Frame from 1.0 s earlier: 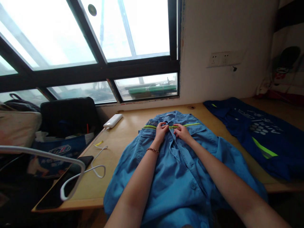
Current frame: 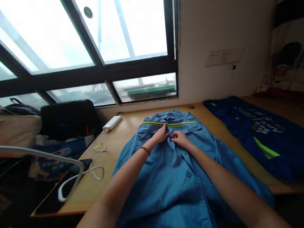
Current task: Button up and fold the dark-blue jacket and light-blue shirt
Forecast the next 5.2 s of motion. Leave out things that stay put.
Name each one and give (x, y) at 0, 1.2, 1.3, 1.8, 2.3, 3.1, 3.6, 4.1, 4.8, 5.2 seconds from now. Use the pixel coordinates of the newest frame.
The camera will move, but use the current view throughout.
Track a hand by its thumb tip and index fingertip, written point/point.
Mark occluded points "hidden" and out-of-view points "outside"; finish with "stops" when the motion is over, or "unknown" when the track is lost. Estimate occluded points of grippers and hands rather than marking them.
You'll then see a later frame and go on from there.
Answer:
light-blue button-up shirt: (172, 165) (174, 167) (174, 167) (174, 167) (174, 166) (174, 161) (176, 151) (177, 154) (176, 156) (175, 156)
left hand: (169, 134)/(168, 125) (166, 137)/(166, 136) (167, 137)/(166, 137) (169, 137)/(168, 136) (167, 138)/(163, 135) (167, 131)/(168, 128) (172, 134)/(170, 125) (176, 144)/(175, 143) (174, 141)/(172, 140) (173, 138)/(171, 138)
right hand: (171, 140)/(172, 138) (171, 136)/(170, 137) (171, 136)/(169, 138) (170, 138)/(170, 138) (168, 139)/(168, 134) (178, 143)/(176, 142) (180, 135)/(176, 134) (178, 136)/(175, 134) (177, 137)/(174, 137) (177, 133)/(179, 141)

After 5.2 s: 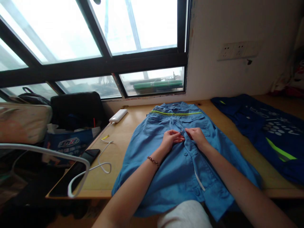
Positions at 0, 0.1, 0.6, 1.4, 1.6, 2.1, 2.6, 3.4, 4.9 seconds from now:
light-blue button-up shirt: (183, 152) (183, 152) (183, 153) (183, 152) (183, 153) (180, 144) (180, 133) (181, 129) (178, 128)
left hand: (181, 133)/(179, 134) (181, 133)/(179, 134) (181, 133)/(177, 133) (179, 133)/(174, 129) (180, 133)/(175, 129) (178, 129)/(178, 124) (176, 120)/(176, 116) (182, 139)/(179, 138) (181, 130)/(180, 134)
right hand: (185, 129)/(187, 137) (184, 130)/(185, 135) (181, 137)/(181, 136) (180, 137)/(178, 130) (181, 134)/(179, 130) (182, 143)/(185, 142) (190, 131)/(187, 127) (192, 136)/(186, 130) (183, 136)/(180, 138)

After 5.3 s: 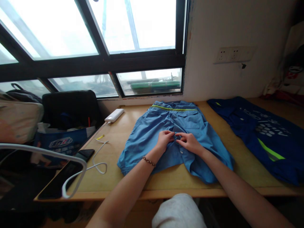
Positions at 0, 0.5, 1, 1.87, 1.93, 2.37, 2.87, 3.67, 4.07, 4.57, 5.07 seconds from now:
left hand: (176, 133)/(174, 135) (176, 131)/(174, 133) (177, 132)/(175, 133) (176, 136)/(171, 131) (176, 135)/(171, 131) (170, 129)/(167, 128) (184, 145)/(182, 143) (179, 137)/(178, 136) (180, 133)/(178, 134) (182, 133)/(180, 136) (180, 135)/(177, 135)
right hand: (177, 141)/(174, 136) (177, 140)/(175, 133) (178, 138)/(176, 132) (178, 138)/(176, 130) (178, 138)/(176, 130) (183, 136)/(182, 130) (189, 129)/(189, 127) (183, 132)/(181, 137) (185, 130)/(182, 134) (180, 137)/(182, 139) (179, 138)/(181, 136)

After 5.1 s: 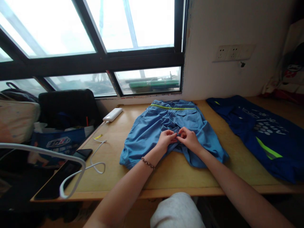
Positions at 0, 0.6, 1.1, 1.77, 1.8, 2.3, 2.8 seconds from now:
light-blue button-up shirt: (173, 127) (173, 127) (173, 127) (174, 131) (175, 132) (171, 138) (172, 145)
left hand: (178, 134)/(175, 135) (176, 136)/(171, 131) (176, 134)/(170, 130) (176, 138)/(175, 130) (176, 141)/(176, 131) (135, 178)/(136, 159) (100, 182)/(105, 169)
right hand: (177, 137)/(179, 135) (175, 139)/(175, 131) (176, 138)/(174, 130) (187, 128)/(184, 127) (187, 129)/(185, 128) (227, 172)/(220, 161) (250, 146)/(254, 145)

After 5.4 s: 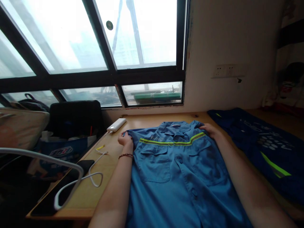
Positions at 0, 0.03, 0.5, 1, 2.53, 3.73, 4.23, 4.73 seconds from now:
left hand: (130, 132)/(130, 131) (127, 132)/(127, 131) (152, 134)/(146, 129) (160, 137)/(156, 133) (157, 135)/(154, 131) unknown
right hand: (198, 132)/(196, 130) (201, 130)/(199, 129) (212, 134)/(216, 132) (204, 129)/(199, 122) (236, 131)/(241, 128) (197, 136)/(201, 133) stops

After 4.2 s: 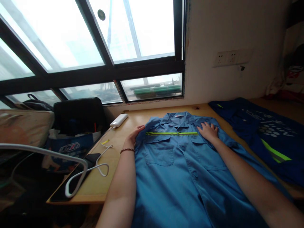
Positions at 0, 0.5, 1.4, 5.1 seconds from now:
left hand: (144, 125)/(145, 125) (131, 131)/(126, 128) unknown

